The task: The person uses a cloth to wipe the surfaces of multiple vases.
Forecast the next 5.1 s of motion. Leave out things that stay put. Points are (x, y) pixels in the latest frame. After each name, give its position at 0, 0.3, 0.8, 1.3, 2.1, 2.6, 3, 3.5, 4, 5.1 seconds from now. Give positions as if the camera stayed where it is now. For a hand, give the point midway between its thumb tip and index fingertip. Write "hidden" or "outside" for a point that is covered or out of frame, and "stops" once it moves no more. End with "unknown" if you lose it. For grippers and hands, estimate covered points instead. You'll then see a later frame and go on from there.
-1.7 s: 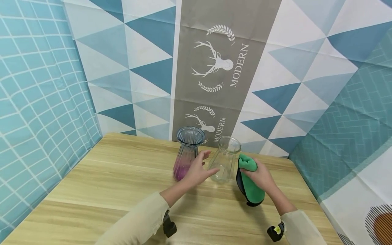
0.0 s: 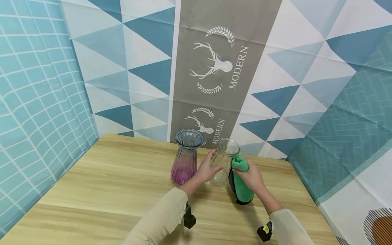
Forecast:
right hand: (235, 165) (232, 169) (232, 172) (234, 165) (231, 173) (235, 168) (235, 164) (234, 167) (233, 171) (235, 163)

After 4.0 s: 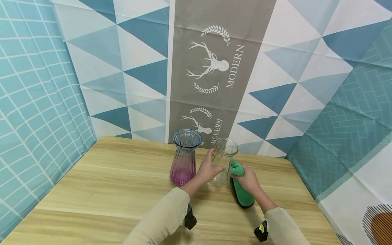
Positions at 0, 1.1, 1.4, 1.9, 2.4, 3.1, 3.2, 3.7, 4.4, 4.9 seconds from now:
green and black cloth: (241, 184) (241, 176) (241, 179) (243, 184) (243, 173) (242, 181) (243, 183) (244, 184) (242, 174) (242, 179)
right hand: (232, 171) (233, 163) (233, 165) (232, 171) (237, 160) (232, 171) (232, 173) (233, 171) (234, 159) (233, 166)

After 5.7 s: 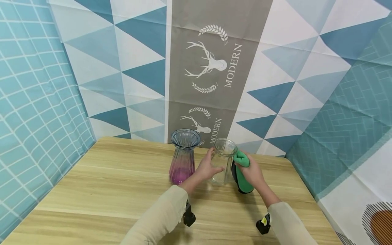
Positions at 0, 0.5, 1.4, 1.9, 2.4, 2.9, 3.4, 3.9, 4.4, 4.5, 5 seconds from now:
green and black cloth: (243, 173) (241, 175) (242, 178) (241, 176) (242, 181) (243, 181) (241, 175) (241, 179) (243, 181) (243, 181) (242, 176)
right hand: (235, 158) (232, 161) (233, 165) (233, 162) (231, 168) (232, 168) (233, 161) (231, 166) (232, 167) (233, 166) (234, 161)

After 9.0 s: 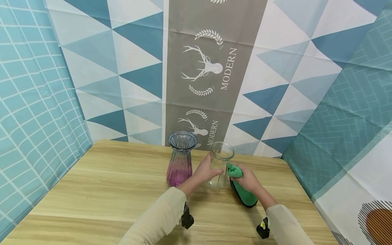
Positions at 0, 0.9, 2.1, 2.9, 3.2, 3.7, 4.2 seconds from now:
green and black cloth: (242, 185) (239, 178) (242, 182) (239, 177) (239, 181) (241, 183) (239, 175)
right hand: (229, 172) (231, 163) (232, 168) (229, 165) (228, 167) (229, 169) (231, 162)

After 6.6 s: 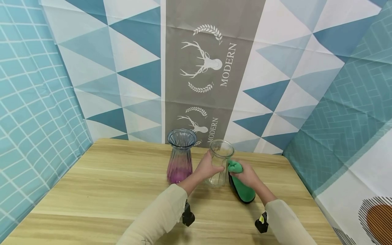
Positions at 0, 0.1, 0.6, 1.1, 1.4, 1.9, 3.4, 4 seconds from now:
green and black cloth: (241, 182) (241, 182) (240, 176) (238, 177) (238, 180) (238, 175) (240, 179) (238, 172)
right hand: (228, 168) (228, 169) (229, 163) (228, 164) (229, 164) (230, 160) (231, 165) (229, 159)

